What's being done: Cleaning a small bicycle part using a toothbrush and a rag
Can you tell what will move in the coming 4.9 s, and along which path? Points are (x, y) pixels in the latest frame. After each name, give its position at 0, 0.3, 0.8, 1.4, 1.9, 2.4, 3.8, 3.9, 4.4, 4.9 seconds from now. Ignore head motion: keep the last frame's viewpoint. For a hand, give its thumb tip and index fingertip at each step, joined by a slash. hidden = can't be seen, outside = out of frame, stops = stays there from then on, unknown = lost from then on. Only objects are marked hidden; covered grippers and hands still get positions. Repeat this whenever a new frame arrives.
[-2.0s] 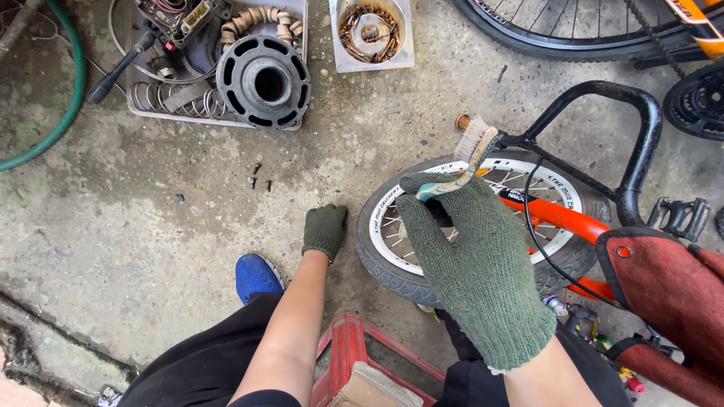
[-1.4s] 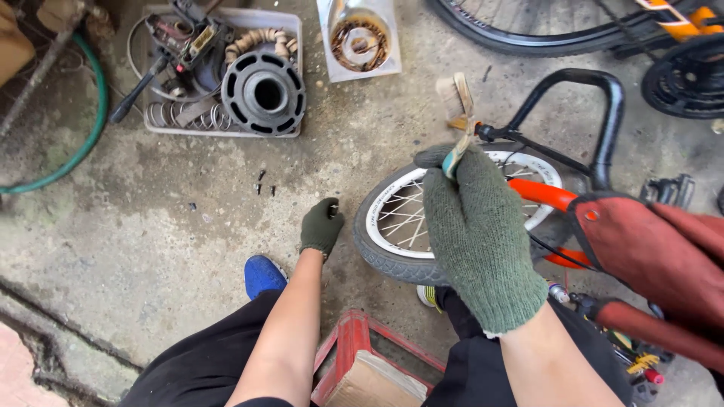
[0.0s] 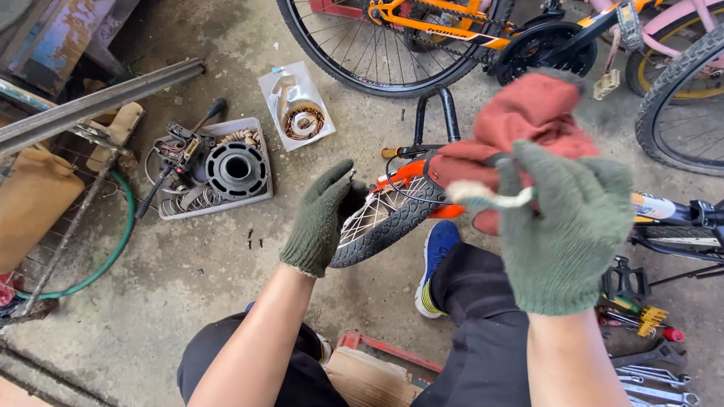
old white and teal toothbrush: (489, 199) (392, 258) (420, 166) (425, 149) (424, 143) (422, 133) (637, 214) (653, 212) (667, 226) (643, 205)
red rag with dark trim: (515, 136) (418, 194) (393, 226) (397, 235) (403, 235) (408, 229) (437, 235) stops
small metal bolt: (352, 173) (350, 141) (391, 155) (405, 160) hidden hidden (570, 165) (580, 164) (600, 169) (551, 184)
left hand: (344, 181)/(350, 163) (344, 149)/(338, 130) (389, 165)/(388, 143) (401, 170)/(390, 140) (404, 172)/(396, 140) (407, 181)/(391, 138) (433, 200)/(439, 175) (434, 204)/(444, 177) (434, 202)/(443, 178) (432, 204)/(440, 184)
right hand: (505, 165)/(519, 144) (396, 225)/(396, 208) (396, 185)/(409, 175) (405, 171)/(414, 156) (402, 157)/(413, 156) (398, 151)/(404, 149) (582, 171)/(615, 157) (589, 168)/(615, 159) (610, 164)/(633, 162) (568, 177)/(584, 168)

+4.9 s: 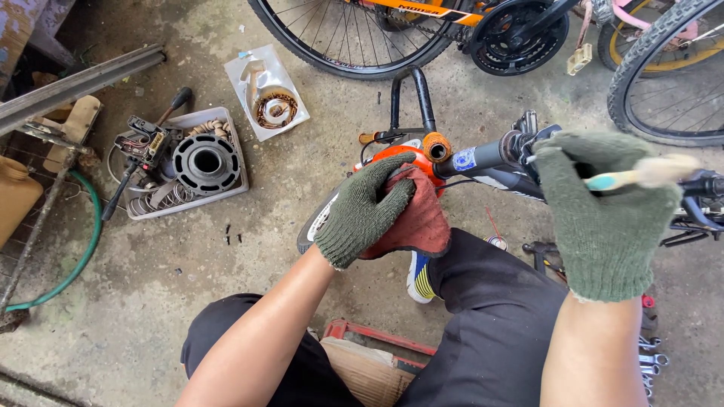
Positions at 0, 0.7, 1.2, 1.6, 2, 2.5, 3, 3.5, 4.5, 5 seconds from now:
old white and teal toothbrush: (633, 176) (572, 196) (586, 200) (602, 188) (602, 181) (603, 192) (597, 177) (583, 182) (327, 228) (308, 123)
red rag with dark trim: (416, 217) (419, 216) (423, 215) (424, 215) (424, 216) (424, 217) (424, 217) (425, 218) (341, 257) (316, 229)
small metal bolt: (532, 158) (521, 163) (528, 162) (527, 163) (525, 163) (529, 162) (525, 163) (524, 165) (557, 155) hidden
left hand: (404, 190)/(411, 167) (410, 192)/(417, 168) (412, 191)/(419, 166) (413, 192)/(420, 164) (412, 197)/(417, 169) (412, 198)/(416, 172) (412, 197)/(417, 171) (412, 199)/(416, 173) (378, 222)/(376, 163) (293, 196)/(293, 179)
right hand: (550, 149)/(567, 139) (530, 165)/(556, 150) (535, 172)/(553, 146) (540, 174)/(548, 145) (534, 175)/(553, 152) (550, 169)/(549, 140) (537, 173)/(551, 151) (534, 173)/(555, 155) (326, 224)/(343, 182) (295, 152)/(308, 149)

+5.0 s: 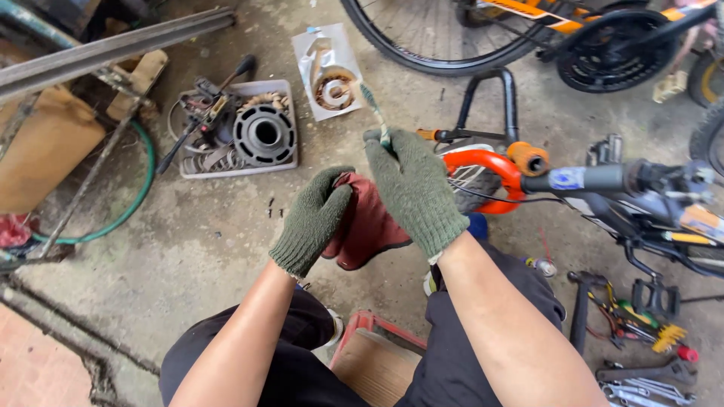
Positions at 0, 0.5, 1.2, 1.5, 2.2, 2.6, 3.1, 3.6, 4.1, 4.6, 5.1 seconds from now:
old white and teal toothbrush: (379, 116) (331, 116) (350, 140) (369, 133) (456, 148) (442, 136) (401, 145) (380, 152) (333, 193) (331, 205) (342, 230)
red rag with dark trim: (364, 223) (380, 251) (315, 200) (324, 193) (392, 196) (394, 193) (393, 223) (401, 239) (414, 222) stops
left hand: (348, 186)/(348, 169) (368, 198)/(365, 190) (261, 168)/(268, 151) (264, 174)/(275, 153) (399, 223)/(399, 202) (403, 223)/(405, 211) (431, 287)/(439, 263) (371, 234)/(378, 218) (273, 177)/(274, 168) (280, 205)/(275, 196) (278, 212)/(277, 213)
right hand: (362, 143)/(372, 142) (310, 136)/(324, 137) (361, 186)/(351, 179) (357, 174)/(362, 169) (446, 178)/(458, 176) (424, 162)/(447, 162) (402, 166)/(414, 168) (379, 170)/(395, 178) (320, 198)/(330, 206) (315, 210)/(332, 201) (334, 237)/(330, 221)

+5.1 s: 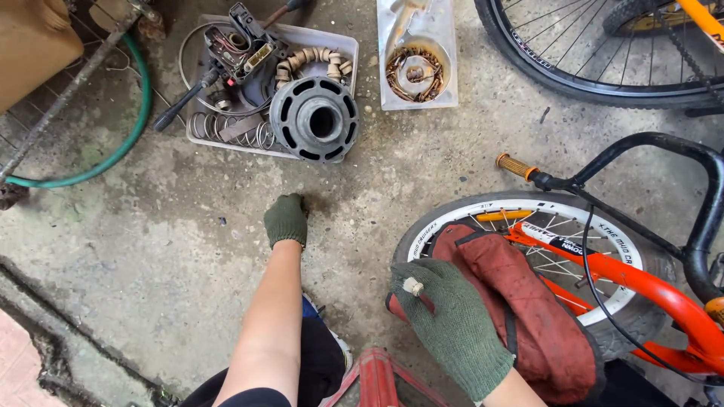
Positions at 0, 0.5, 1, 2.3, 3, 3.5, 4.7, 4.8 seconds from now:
old white and teal toothbrush: (416, 291) (418, 271) (445, 262) (528, 302) (555, 351) (513, 360) (425, 336) (410, 313)
small metal bolt: hidden hidden (355, 179) (454, 348) (461, 365) (430, 376) hidden hidden
left hand: (300, 208)/(297, 208) (299, 178)/(290, 167) (345, 177)/(342, 161) outside/(475, 397) outside/(474, 373) outside/(426, 373) outside/(359, 307) outside/(353, 307)
right hand: (405, 298)/(400, 272) (410, 281)/(407, 264) (436, 275)/(435, 269) (464, 360)/(444, 311) (484, 377)/(473, 341) (474, 406)/(478, 311) (435, 394)/(420, 381) (420, 374)/(407, 324)

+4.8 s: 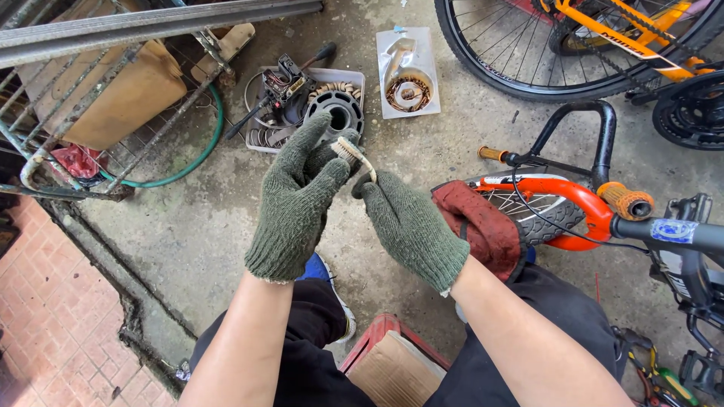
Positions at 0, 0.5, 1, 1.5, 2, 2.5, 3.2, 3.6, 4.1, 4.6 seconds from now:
old white and teal toothbrush: (364, 162) (365, 153) (363, 154) (370, 152) (377, 161) (384, 149) (404, 160) (428, 157) (418, 163) (424, 160)
small metal bolt: hidden hidden hidden hidden hidden (367, 149) (386, 143) (416, 157) stops
left hand: (339, 163)/(320, 117) (348, 159)/(331, 115) (345, 150)/(329, 112) (353, 151)/(335, 112) (359, 162)/(344, 122) (368, 159)/(348, 114) (393, 167)/(363, 111) (422, 173)/(400, 122) (415, 161)/(395, 112) (418, 172)/(400, 118)
right hand: (367, 193)/(367, 180) (365, 188)/(361, 175) (379, 206)/(365, 184) (373, 177)/(373, 163) (383, 192)/(382, 180) (388, 180)/(387, 170) (402, 217)/(400, 209) (423, 200)/(420, 198) (415, 219)/(413, 195) (403, 192)/(407, 189)

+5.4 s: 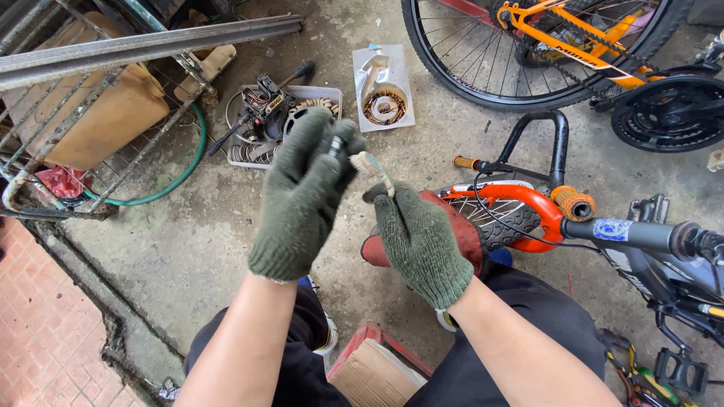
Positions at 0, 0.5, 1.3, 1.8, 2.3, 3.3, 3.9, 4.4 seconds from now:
old white and teal toothbrush: (380, 173) (418, 166) (450, 150) (453, 157) (409, 165) (417, 158) (401, 163) (412, 152)
small metal bolt: (335, 146) (404, 176) (404, 170) (410, 176) (386, 149) (383, 145) (380, 145) (376, 142)
left hand: (330, 159)/(315, 110) (395, 188)/(387, 153) (397, 173)/(396, 155) (408, 180)/(406, 163) (379, 155)/(378, 141) (376, 155)/(372, 143) (372, 149)/(369, 138) (367, 154)/(362, 142)
right hand: (380, 208)/(379, 197) (385, 181)/(398, 168) (412, 162)/(414, 157) (420, 178)/(429, 167) (412, 221)/(419, 187) (418, 188)/(422, 165) (408, 190)/(419, 170) (409, 179)/(419, 169)

